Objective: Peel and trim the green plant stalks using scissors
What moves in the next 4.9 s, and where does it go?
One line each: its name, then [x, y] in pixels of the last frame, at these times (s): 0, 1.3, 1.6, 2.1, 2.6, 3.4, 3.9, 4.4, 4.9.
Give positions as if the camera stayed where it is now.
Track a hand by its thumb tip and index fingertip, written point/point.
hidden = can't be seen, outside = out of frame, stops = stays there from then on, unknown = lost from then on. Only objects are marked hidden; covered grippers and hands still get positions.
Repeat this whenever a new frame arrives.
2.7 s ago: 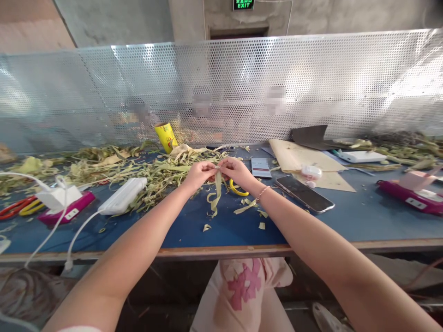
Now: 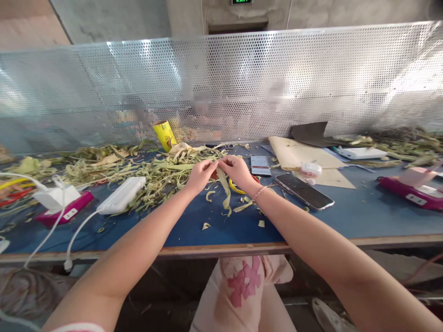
left hand: [220, 162]/[217, 171] [216, 159]/[216, 170] [218, 161]/[216, 169] [219, 162]/[217, 167] [220, 164]/[217, 167] [218, 164]/[216, 169] [218, 167]/[216, 168] [221, 171]/[214, 169] [222, 173]/[213, 170]
right hand: [218, 162]/[218, 167] [215, 166]/[214, 167] [215, 167]/[215, 166] [215, 166]/[218, 161] [216, 165]/[218, 162] [219, 168]/[215, 169] [217, 170]/[218, 169] stops

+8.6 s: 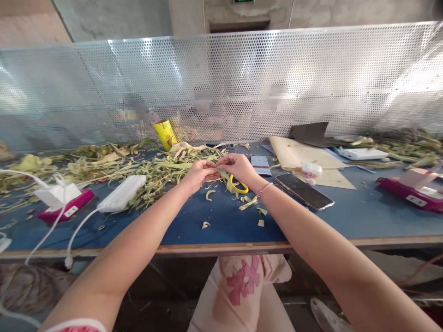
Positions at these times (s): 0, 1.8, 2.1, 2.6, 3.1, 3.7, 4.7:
scissors with red and yellow handles: [237, 185] hidden [222, 166] [216, 171] [216, 172] [216, 171] [221, 168]
long pale green leafy strip: [228, 180] [195, 151] [191, 148] [189, 152] [190, 152] [193, 156] [191, 157]
left hand: [218, 171]/[215, 167] [194, 157]/[191, 156] [188, 155]/[183, 157] [191, 156]/[187, 156] [190, 156]/[186, 156] [197, 158]/[194, 157] [196, 158]/[193, 156]

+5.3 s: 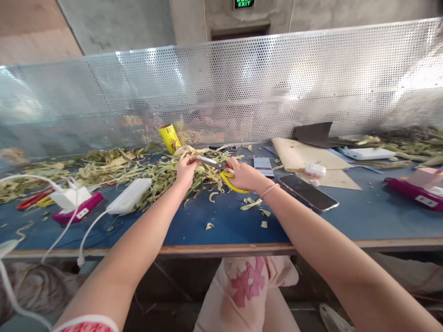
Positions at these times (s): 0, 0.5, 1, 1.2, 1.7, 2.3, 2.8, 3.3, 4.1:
scissors with red and yellow handles: [224, 170] [224, 170] [223, 170] [223, 170] [234, 177] [233, 184] stops
left hand: [200, 161]/[197, 158] [201, 162]/[198, 158] [201, 162]/[198, 159] [200, 161]/[198, 159] [198, 158]/[194, 158] [220, 169]/[210, 159] [219, 171]/[214, 159] [205, 174]/[211, 174] [208, 163]/[206, 157]
right hand: [223, 176]/[230, 169] [226, 175]/[229, 169] [227, 175]/[229, 169] [228, 174]/[230, 169] [238, 177]/[238, 172] [218, 169]/[213, 167] [222, 166]/[217, 168] [227, 164]/[223, 166] [229, 162]/[225, 163]

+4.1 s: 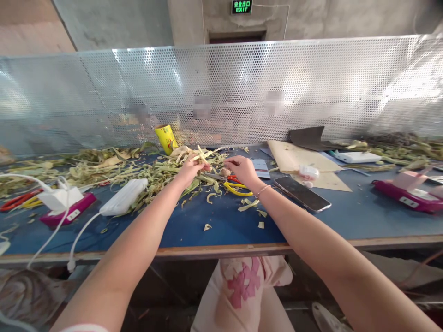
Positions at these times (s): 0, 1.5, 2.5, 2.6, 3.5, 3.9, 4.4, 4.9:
short green plant stalk: [202, 157] [215, 167] [216, 163] [216, 164] [215, 168] [213, 173] [214, 171] [214, 177]
left hand: [206, 164]/[203, 158] [222, 165]/[220, 164] [220, 162]/[222, 161] [221, 163]/[222, 160] [220, 159]/[218, 160] [219, 160]/[218, 162] [220, 161]/[217, 165] [224, 170]/[222, 170]
right hand: [226, 163]/[223, 164] [221, 162]/[219, 161] [220, 160]/[224, 162] [220, 159]/[225, 162] [215, 163]/[217, 164] [215, 166]/[220, 164] [219, 168]/[220, 157] [219, 172]/[214, 167]

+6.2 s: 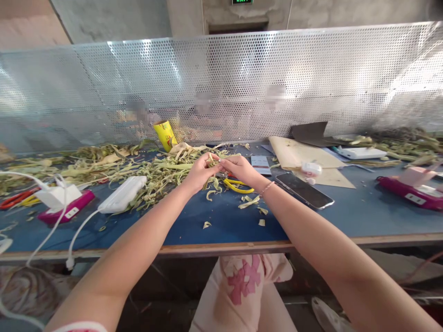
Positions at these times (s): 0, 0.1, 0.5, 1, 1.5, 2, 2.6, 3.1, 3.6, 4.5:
short green plant stalk: [211, 166] [211, 166] [213, 171] [216, 165] [226, 169] [223, 176] [227, 180] [229, 184] [230, 184] [226, 177]
left hand: [225, 166]/[219, 162] [225, 166]/[219, 162] [219, 159]/[220, 161] [220, 159]/[218, 166] [227, 173]/[222, 173] [232, 172]/[223, 169] [222, 158]/[223, 167] [226, 168]/[222, 169] [227, 166]/[224, 170] [225, 162]/[219, 160]
right hand: [219, 160]/[225, 173] [218, 159]/[226, 172] [220, 156]/[223, 166] [225, 155]/[236, 163] [225, 157]/[236, 161] [224, 154]/[234, 161] [221, 156]/[229, 165] [220, 160]/[229, 168] [221, 160]/[230, 168] [226, 153]/[233, 162]

